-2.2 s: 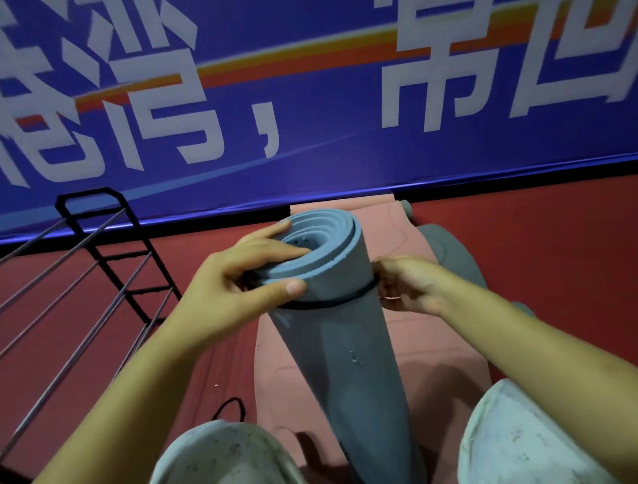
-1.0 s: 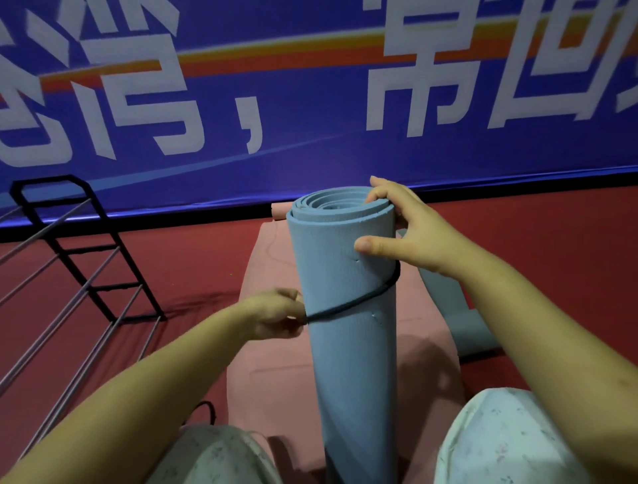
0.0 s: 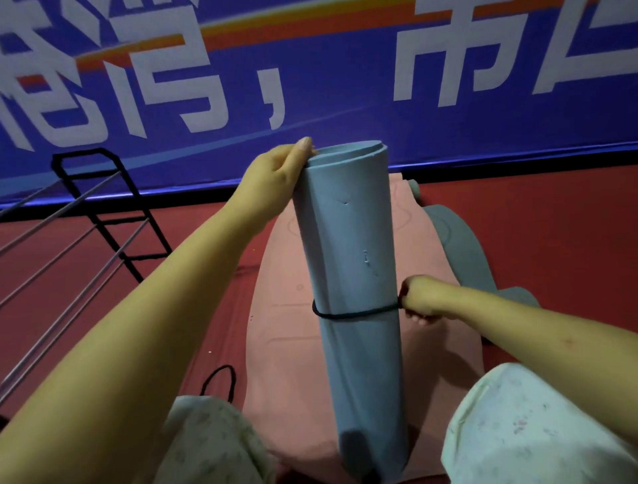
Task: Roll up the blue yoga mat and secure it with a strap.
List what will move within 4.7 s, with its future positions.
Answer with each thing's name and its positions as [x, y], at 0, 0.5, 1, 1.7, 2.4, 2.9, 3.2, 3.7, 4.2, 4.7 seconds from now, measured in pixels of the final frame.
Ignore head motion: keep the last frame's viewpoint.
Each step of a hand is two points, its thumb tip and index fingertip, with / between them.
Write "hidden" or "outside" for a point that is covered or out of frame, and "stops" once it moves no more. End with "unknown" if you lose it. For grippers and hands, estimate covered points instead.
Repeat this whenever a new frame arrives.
blue yoga mat: [357, 304] [341, 299] [227, 240] outside outside outside outside outside outside outside
black elastic strap: [357, 314] [326, 249] [113, 17] outside outside outside outside outside outside outside
left hand: [305, 137]/[319, 157] [316, 167]/[295, 171] outside unknown
right hand: [406, 303]/[405, 315] [326, 223]/[332, 194] [140, 77]/[212, 72] outside outside outside outside outside outside outside

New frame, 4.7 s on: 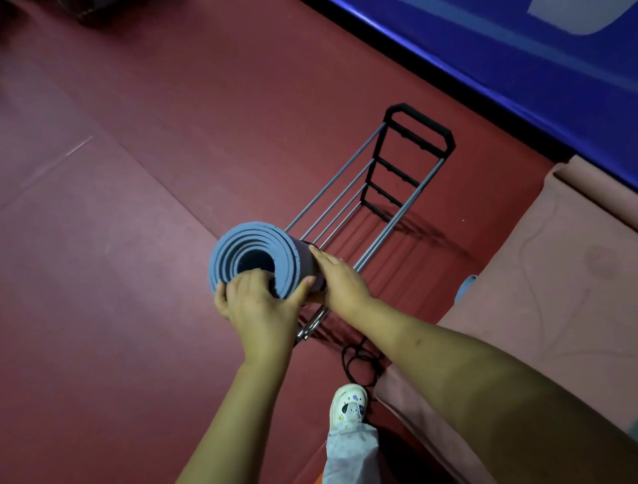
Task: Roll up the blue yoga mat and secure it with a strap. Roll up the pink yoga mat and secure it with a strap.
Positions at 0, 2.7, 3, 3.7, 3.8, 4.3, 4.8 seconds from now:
blue yoga mat: [274, 261] [428, 470] stops
pink yoga mat: [558, 319] [519, 373] [542, 389] [548, 428] [537, 430] [520, 434] [520, 430]
left hand: [309, 283]/[276, 290] [487, 436]/[484, 434] outside outside outside outside outside

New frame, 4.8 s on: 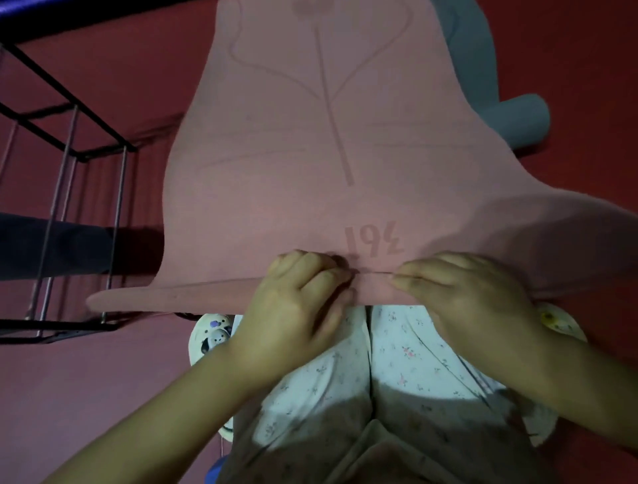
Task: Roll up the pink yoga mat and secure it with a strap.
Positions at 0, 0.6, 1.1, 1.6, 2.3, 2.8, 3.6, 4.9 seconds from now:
pink yoga mat: [344, 160] [343, 160] [334, 173] [339, 188] [336, 180] [335, 176] [332, 175] [330, 148]
left hand: [344, 290]/[342, 272] [342, 272]/[336, 272] [326, 298]/[327, 290] [335, 303]/[331, 305] [343, 323]/[334, 287] [335, 295]/[327, 280] [323, 278]/[304, 271] [315, 245]/[315, 252]
right hand: [434, 291]/[395, 280] [409, 263]/[386, 266] [377, 300]/[371, 291] [379, 302]/[374, 304] [373, 286]/[383, 285] [384, 291]/[385, 274] [382, 258]/[384, 259] [378, 245]/[395, 246]

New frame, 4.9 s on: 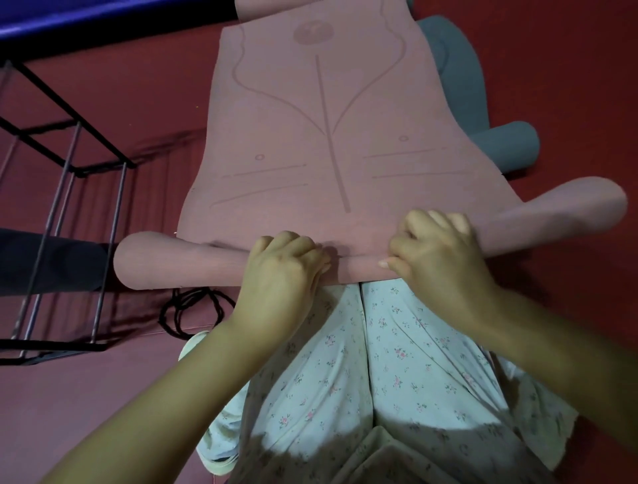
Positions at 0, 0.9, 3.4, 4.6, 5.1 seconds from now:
pink yoga mat: [337, 165] [334, 161] [347, 206] [340, 193] [337, 175]
left hand: [321, 259]/[320, 267] [326, 265]/[318, 242] [314, 305]/[309, 295] [330, 300]/[324, 267] [327, 264]/[330, 248]
right hand: [383, 260]/[401, 261] [386, 253]/[395, 238] [403, 320]/[401, 285] [389, 302]/[395, 266] [392, 282]/[399, 243]

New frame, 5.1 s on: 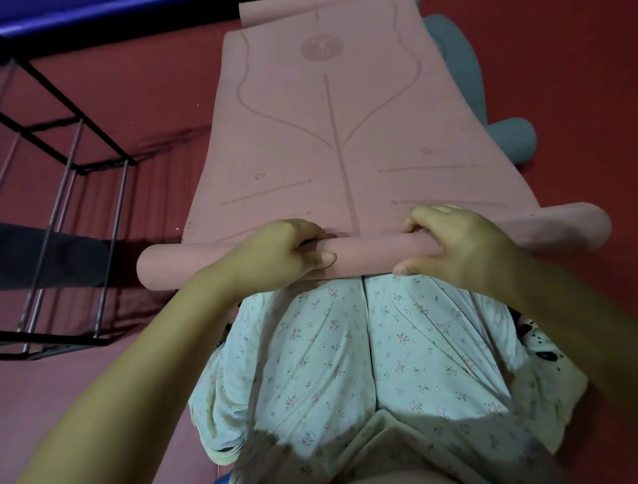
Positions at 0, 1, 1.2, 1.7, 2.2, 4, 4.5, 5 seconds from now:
pink yoga mat: [341, 165] [341, 152] [339, 153] [340, 149] [339, 147] [349, 202] [350, 200] [352, 186]
left hand: [331, 252]/[334, 237] [337, 250]/[324, 241] [329, 281]/[324, 243] [343, 231]/[326, 197] [342, 252]/[330, 197] [342, 306]/[344, 294] [341, 285]/[331, 263] [346, 298]/[333, 266]
right hand: [394, 268]/[401, 230] [383, 236]/[387, 229] [390, 242]/[393, 214] [388, 248]/[388, 218] [379, 217]/[378, 195] unknown

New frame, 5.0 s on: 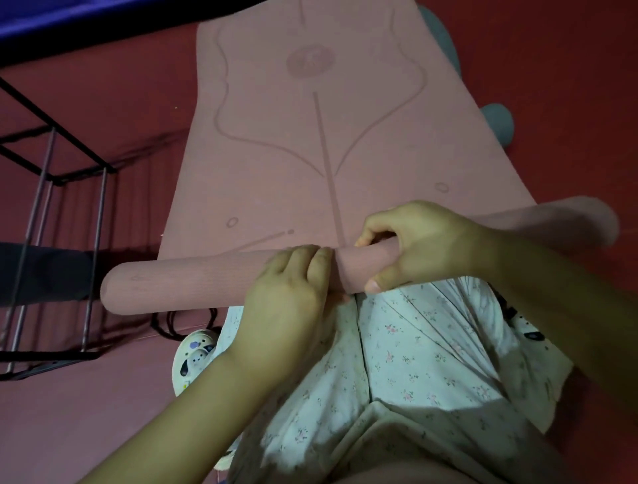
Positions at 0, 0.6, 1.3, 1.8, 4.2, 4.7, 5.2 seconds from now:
pink yoga mat: [331, 180] [328, 164] [323, 147] [321, 139] [332, 212] [332, 211] [329, 202]
left hand: [332, 292]/[317, 261] [344, 234]/[318, 233] [336, 205]/[319, 204] [333, 234]/[325, 190] [327, 324]/[333, 267] [325, 300]/[336, 255] [314, 315]/[310, 263]
right hand: [362, 285]/[353, 249] [382, 260]/[378, 208] [378, 246]/[375, 198] [377, 227]/[371, 178] unknown

